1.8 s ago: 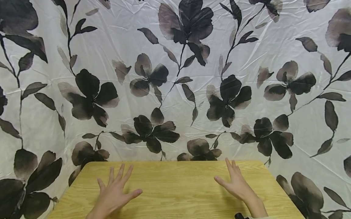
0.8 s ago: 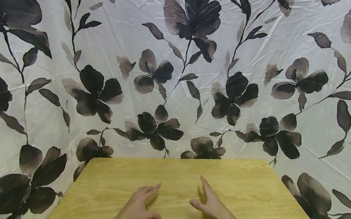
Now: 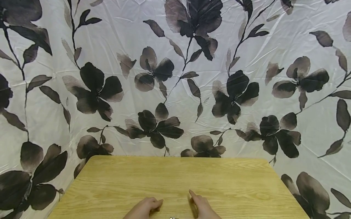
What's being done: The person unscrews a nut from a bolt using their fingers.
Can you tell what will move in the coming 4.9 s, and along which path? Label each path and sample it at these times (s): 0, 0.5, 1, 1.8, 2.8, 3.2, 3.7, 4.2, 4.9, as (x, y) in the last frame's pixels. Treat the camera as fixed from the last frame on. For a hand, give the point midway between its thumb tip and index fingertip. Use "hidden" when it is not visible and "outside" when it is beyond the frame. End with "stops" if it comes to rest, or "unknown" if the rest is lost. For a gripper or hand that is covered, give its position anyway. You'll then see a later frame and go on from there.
silver metal bolt: (173, 218) (173, 218) hidden hidden (176, 188) (179, 186) (180, 184) stops
small silver nut: hidden (175, 218) hidden hidden (177, 188) (179, 186) (181, 184) stops
left hand: (160, 208) (163, 211) (166, 215) (167, 218) (171, 187) (174, 185) (174, 182) stops
right hand: (182, 201) (177, 209) (173, 214) (173, 217) (175, 187) (178, 183) stops

